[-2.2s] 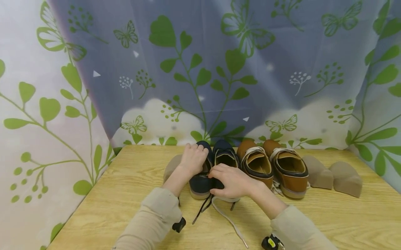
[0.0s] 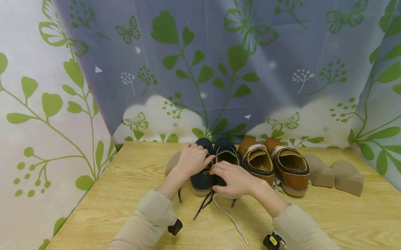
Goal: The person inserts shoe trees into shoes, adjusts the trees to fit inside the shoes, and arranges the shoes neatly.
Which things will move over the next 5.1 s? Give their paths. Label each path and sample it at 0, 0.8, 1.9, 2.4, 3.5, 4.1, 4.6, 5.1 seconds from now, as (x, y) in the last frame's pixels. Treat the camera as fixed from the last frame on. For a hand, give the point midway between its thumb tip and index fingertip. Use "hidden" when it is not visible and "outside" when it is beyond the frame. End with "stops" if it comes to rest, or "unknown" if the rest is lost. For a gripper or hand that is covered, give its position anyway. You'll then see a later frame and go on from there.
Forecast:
left hand: (208, 156) (191, 155) (178, 157) (180, 162) (179, 169) (178, 169) (174, 167) (171, 161)

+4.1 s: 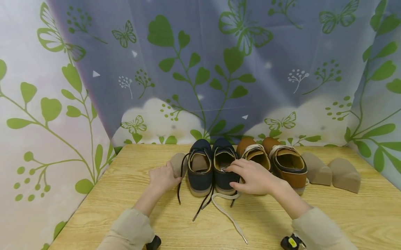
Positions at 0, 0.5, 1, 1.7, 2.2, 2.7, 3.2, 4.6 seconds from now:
beige shoe tree: (177, 165) (174, 165) (175, 164) (172, 155) (170, 149) (171, 146) (176, 143) (201, 151)
left hand: (177, 170) (173, 169) (169, 162) (164, 153) (163, 147) (166, 143) (172, 139) (194, 145)

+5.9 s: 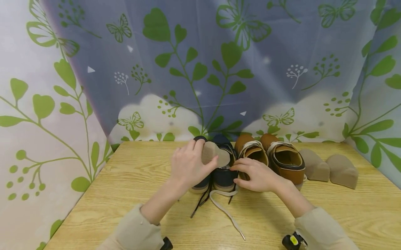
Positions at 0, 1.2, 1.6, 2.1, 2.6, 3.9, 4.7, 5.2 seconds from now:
beige shoe tree: (214, 155) (219, 157) (221, 157) (222, 157) (223, 157) (225, 158) stops
left hand: (209, 149) (215, 151) (217, 151) (218, 151) (220, 151) (224, 154) stops

